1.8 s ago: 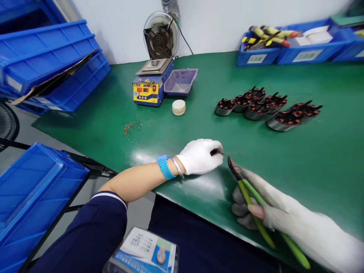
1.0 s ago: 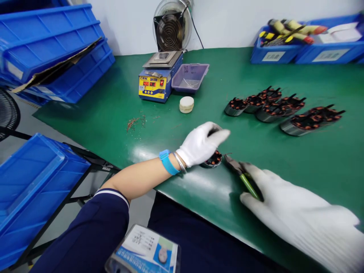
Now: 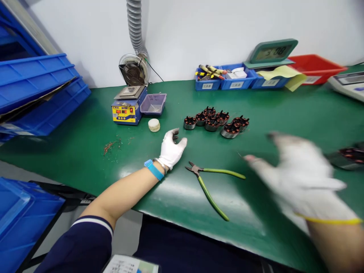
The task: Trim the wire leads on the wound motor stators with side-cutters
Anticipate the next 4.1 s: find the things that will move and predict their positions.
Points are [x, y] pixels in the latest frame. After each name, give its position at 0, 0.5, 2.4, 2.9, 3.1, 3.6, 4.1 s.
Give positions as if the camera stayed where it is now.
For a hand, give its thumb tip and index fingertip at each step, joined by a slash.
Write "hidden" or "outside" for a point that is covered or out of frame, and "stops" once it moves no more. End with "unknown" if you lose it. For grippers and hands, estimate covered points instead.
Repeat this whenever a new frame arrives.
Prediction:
copper-wound motor stator: [190, 122] [192, 126] [188, 164] [190, 166] stops
left hand: [186, 138]/[179, 130] [197, 131]/[184, 112] [197, 173]/[183, 137] [196, 178]/[181, 135] [195, 178]/[183, 135] [191, 178]/[192, 143] [190, 180]/[192, 147]
right hand: [231, 164]/[238, 142] [217, 166]/[218, 153] [204, 163]/[209, 169] unknown

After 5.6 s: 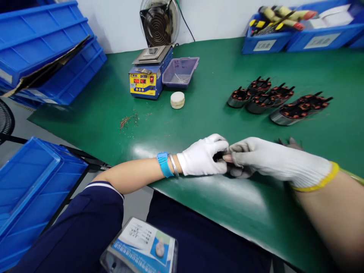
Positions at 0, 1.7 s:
copper-wound motor stator: [220, 157] [234, 155]
left hand: [223, 163]/[225, 159] [236, 185]/[231, 163]

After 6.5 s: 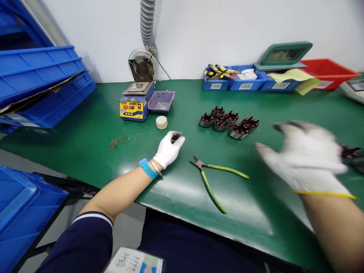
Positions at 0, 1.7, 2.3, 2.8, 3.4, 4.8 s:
copper-wound motor stator: [238, 132] [196, 178] [193, 168] [195, 168] [193, 165] [196, 170]
left hand: [183, 138]/[181, 136] [198, 185]/[199, 153] [200, 179]/[193, 139] [196, 177]/[197, 139] [192, 174]/[195, 140] [200, 172]/[200, 171]

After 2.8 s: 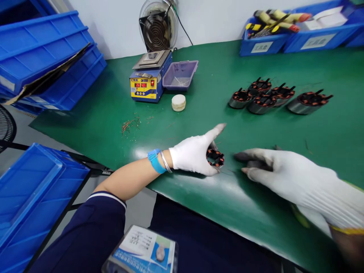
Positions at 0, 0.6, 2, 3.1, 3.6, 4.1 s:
copper-wound motor stator: [214, 158] [212, 153] [216, 160] [236, 160] [234, 158] [224, 160]
left hand: [217, 169]/[223, 123] [211, 165]/[220, 123] [222, 163]/[222, 161] [237, 172]/[214, 164] [240, 188]/[222, 170] [227, 141]/[225, 146]

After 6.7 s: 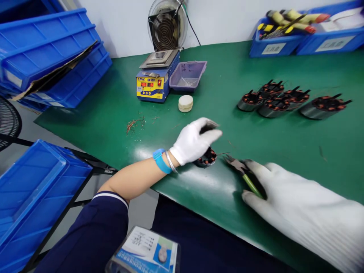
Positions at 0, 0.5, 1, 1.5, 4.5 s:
copper-wound motor stator: [205, 158] [287, 146] outside outside hidden
copper-wound motor stator: [272, 108] [272, 108] [272, 108] [262, 113] [225, 162]
left hand: [221, 133]/[218, 132] [208, 120]/[207, 121] [210, 119]/[208, 118] [214, 125]/[211, 116] [226, 176]/[227, 157]
right hand: [245, 182]/[240, 166] [243, 151]/[248, 133] [235, 153]/[245, 141] [251, 117]/[260, 114] [244, 167]/[261, 135]

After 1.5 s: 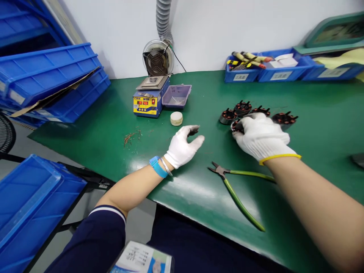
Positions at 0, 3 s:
copper-wound motor stator: [239, 127] [214, 169]
left hand: [201, 137]/[199, 129] [216, 182]/[215, 164]
right hand: [231, 130]/[238, 127] [229, 173]/[240, 145]

